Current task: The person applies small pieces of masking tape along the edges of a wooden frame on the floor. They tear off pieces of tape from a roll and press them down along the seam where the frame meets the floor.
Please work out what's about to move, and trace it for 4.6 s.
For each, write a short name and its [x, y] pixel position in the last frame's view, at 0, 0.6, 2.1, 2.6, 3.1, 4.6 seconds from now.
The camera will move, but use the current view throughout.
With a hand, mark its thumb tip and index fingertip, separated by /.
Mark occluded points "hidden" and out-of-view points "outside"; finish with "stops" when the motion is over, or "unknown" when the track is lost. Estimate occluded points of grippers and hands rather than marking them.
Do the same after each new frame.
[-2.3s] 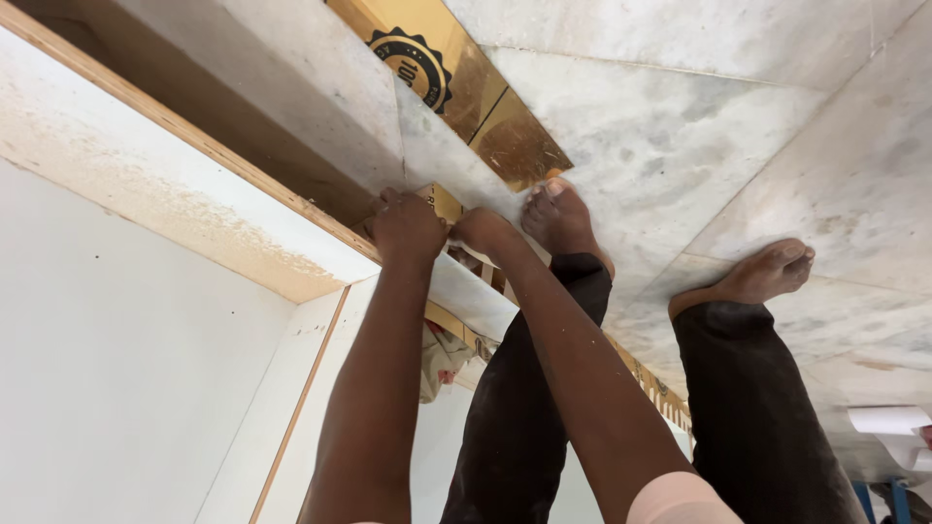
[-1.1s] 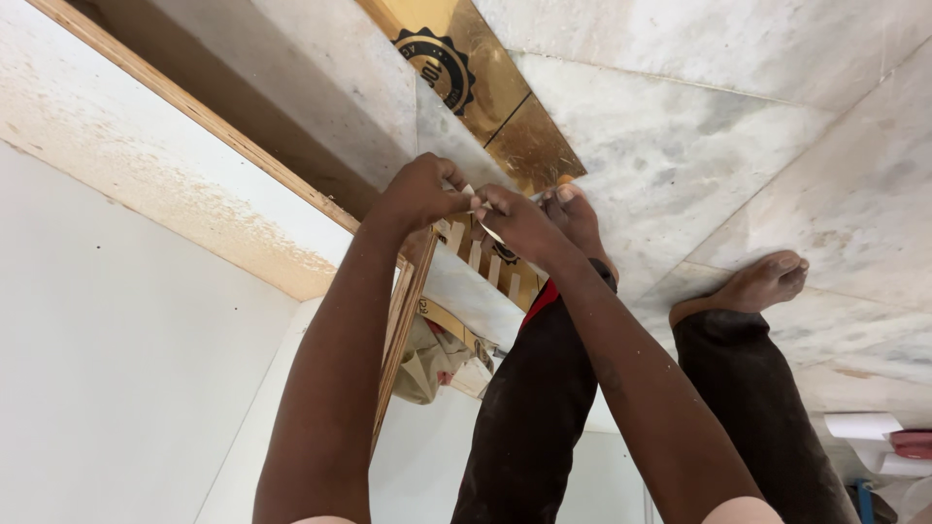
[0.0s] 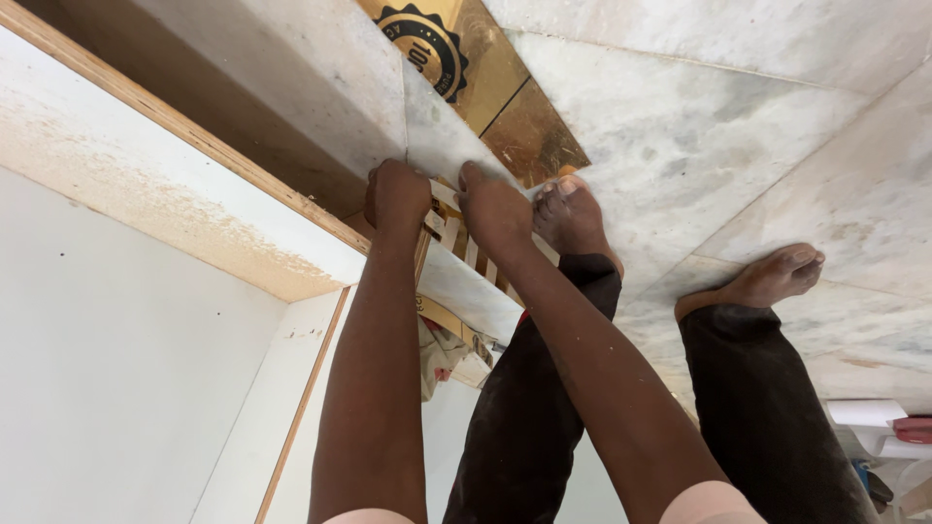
left hand: [418, 175]/[414, 182] [424, 180]/[408, 181] [374, 229]/[351, 238] [418, 246]/[361, 232] [419, 252]/[367, 233] [400, 288]/[374, 269]
right hand: [458, 197]/[468, 187] [479, 228]/[453, 199] [433, 270]/[408, 252] [447, 273]/[417, 252] [438, 262]/[442, 275] [577, 443]/[559, 434]

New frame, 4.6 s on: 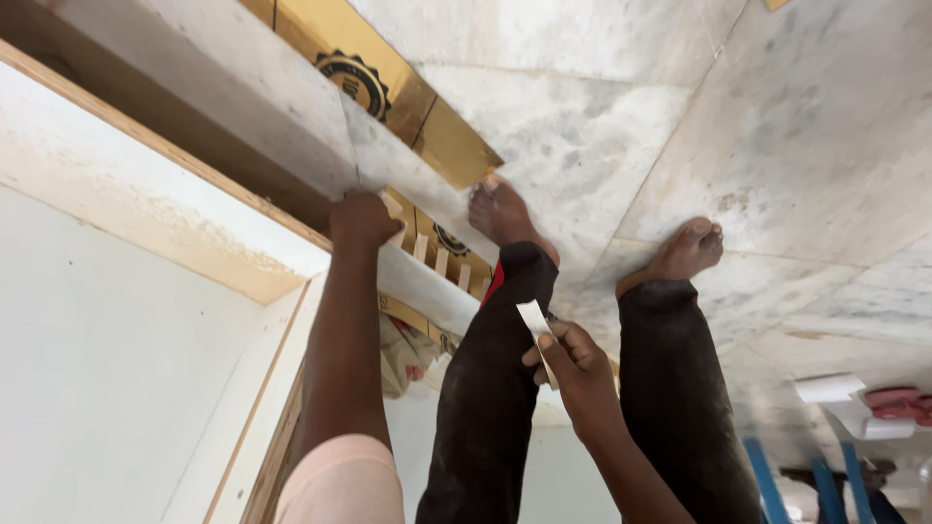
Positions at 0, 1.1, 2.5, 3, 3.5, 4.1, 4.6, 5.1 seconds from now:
roll of masking tape: [545, 349] [546, 322] [573, 266] [514, 194] [521, 183] [628, 386] outside outside
left hand: [401, 226]/[378, 211] [361, 208]/[357, 205] [439, 179]/[398, 146] [494, 215]/[482, 227] [482, 200]/[487, 226] [600, 362]/[596, 343] outside outside
right hand: [544, 332]/[533, 329] [544, 313]/[534, 304] [559, 283]/[568, 256] [510, 207]/[514, 171] [517, 199]/[519, 165] [638, 391]/[629, 343] outside outside

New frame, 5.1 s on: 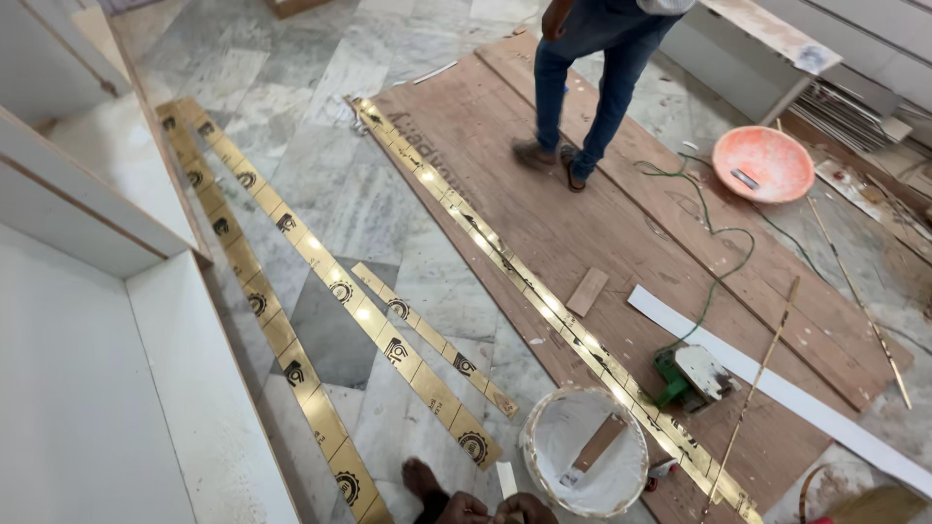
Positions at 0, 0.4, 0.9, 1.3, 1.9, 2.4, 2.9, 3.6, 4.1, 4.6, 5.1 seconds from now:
roll of masking tape: [508, 496] [442, 473] [322, 427] [308, 376] [331, 294] [341, 246] [302, 196] [258, 203] [248, 192] stops
left hand: [493, 496]/[488, 493] [425, 477]/[429, 473] [312, 425]/[315, 415] [308, 379]/[305, 381] [324, 301]/[327, 303] [333, 242]/[335, 242] [288, 204]/[282, 206] [255, 195]/[249, 194] [238, 190]/[232, 187] [236, 189]/[239, 195] [271, 206]/[248, 229]
right hand: [490, 505]/[493, 503] [434, 479]/[437, 480] [315, 416]/[325, 420] [308, 376]/[308, 383] [333, 297]/[326, 290] [340, 242]/[342, 244] [294, 202]/[289, 199] [256, 199]/[257, 209] [238, 190]/[241, 195] [248, 192]/[244, 200] [270, 198]/[242, 191]

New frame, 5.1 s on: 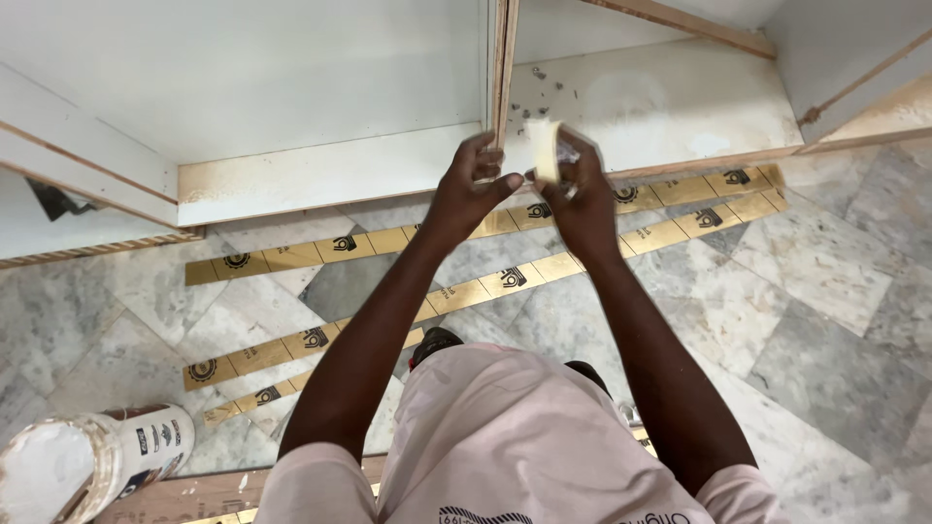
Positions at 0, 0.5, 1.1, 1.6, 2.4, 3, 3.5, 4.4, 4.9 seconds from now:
roll of masking tape: [546, 151] [477, 233] [369, 334] [248, 409] outside outside [25, 309] [103, 147] [174, 161]
left hand: [519, 180]/[491, 135] [477, 252]/[472, 212] [358, 333]/[352, 313] [236, 413]/[217, 376] outside outside outside [107, 177]/[119, 156] [173, 184]/[187, 168]
right hand: [537, 181]/[563, 133] [482, 272]/[484, 264] [390, 363]/[404, 356] [288, 424]/[300, 423] outside [18, 382]/[35, 372] outside [145, 199]/[154, 197] [179, 189]/[184, 188]

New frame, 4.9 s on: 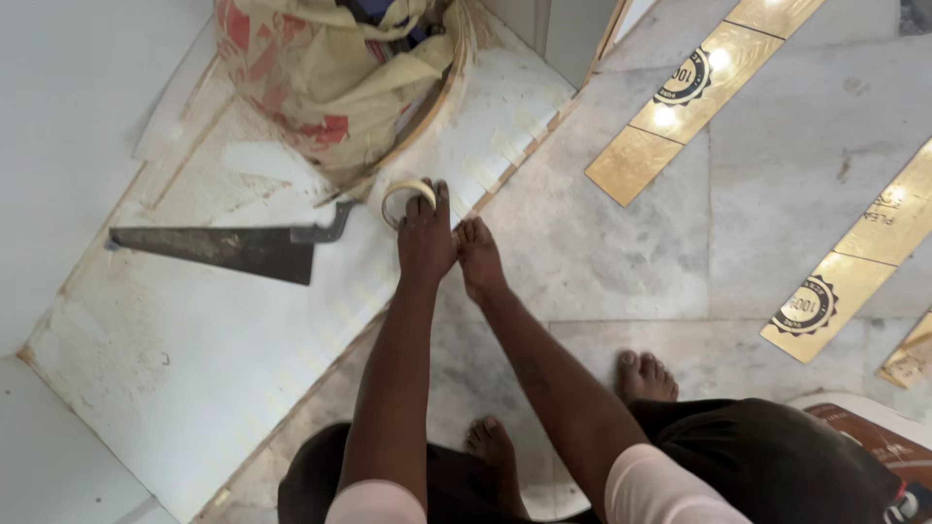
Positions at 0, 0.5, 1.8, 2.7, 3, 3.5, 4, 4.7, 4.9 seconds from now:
roll of masking tape: [408, 202] [402, 181] [408, 136] [402, 124] [405, 118] [406, 125] [422, 125] [479, 291] [481, 262]
left hand: [452, 235]/[439, 184] [448, 205]/[443, 168] [458, 155]/[453, 120] [454, 119]/[442, 109] [454, 115]/[440, 106] [457, 120]/[441, 111] [479, 130]/[479, 102] [490, 296]/[487, 283] [475, 259]/[473, 239]
right hand: [455, 236]/[457, 227] [487, 231]/[495, 218] [491, 204]/[511, 162] [512, 166]/[551, 124] [521, 138]/[553, 103] [533, 129]/[559, 98] [496, 229]/[512, 206] [538, 250]/[535, 237] [498, 250]/[490, 250]

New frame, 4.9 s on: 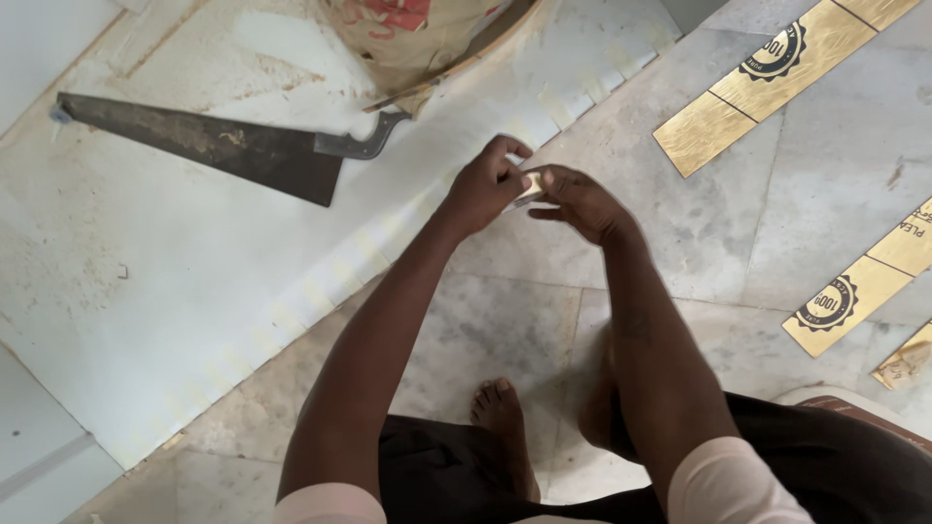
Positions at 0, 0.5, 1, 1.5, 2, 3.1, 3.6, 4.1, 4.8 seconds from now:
roll of masking tape: [529, 186] [544, 132] [637, 114] [660, 164] [687, 203] stops
left hand: [528, 181]/[525, 158] [510, 108]/[484, 74] [435, 114]/[403, 86] [507, 195]/[492, 163] [533, 130]/[535, 107] [421, 248]/[422, 223] [355, 303]/[351, 275] [295, 333]/[287, 316] [285, 317]/[277, 303]
right hand: [548, 175]/[530, 178] [527, 147]/[543, 137] [622, 124]/[639, 115] [673, 144]/[679, 126] [612, 41]/[613, 14] [453, 223]/[456, 188] [375, 280]/[375, 246] [309, 309]/[316, 288] [304, 289]/[298, 284]

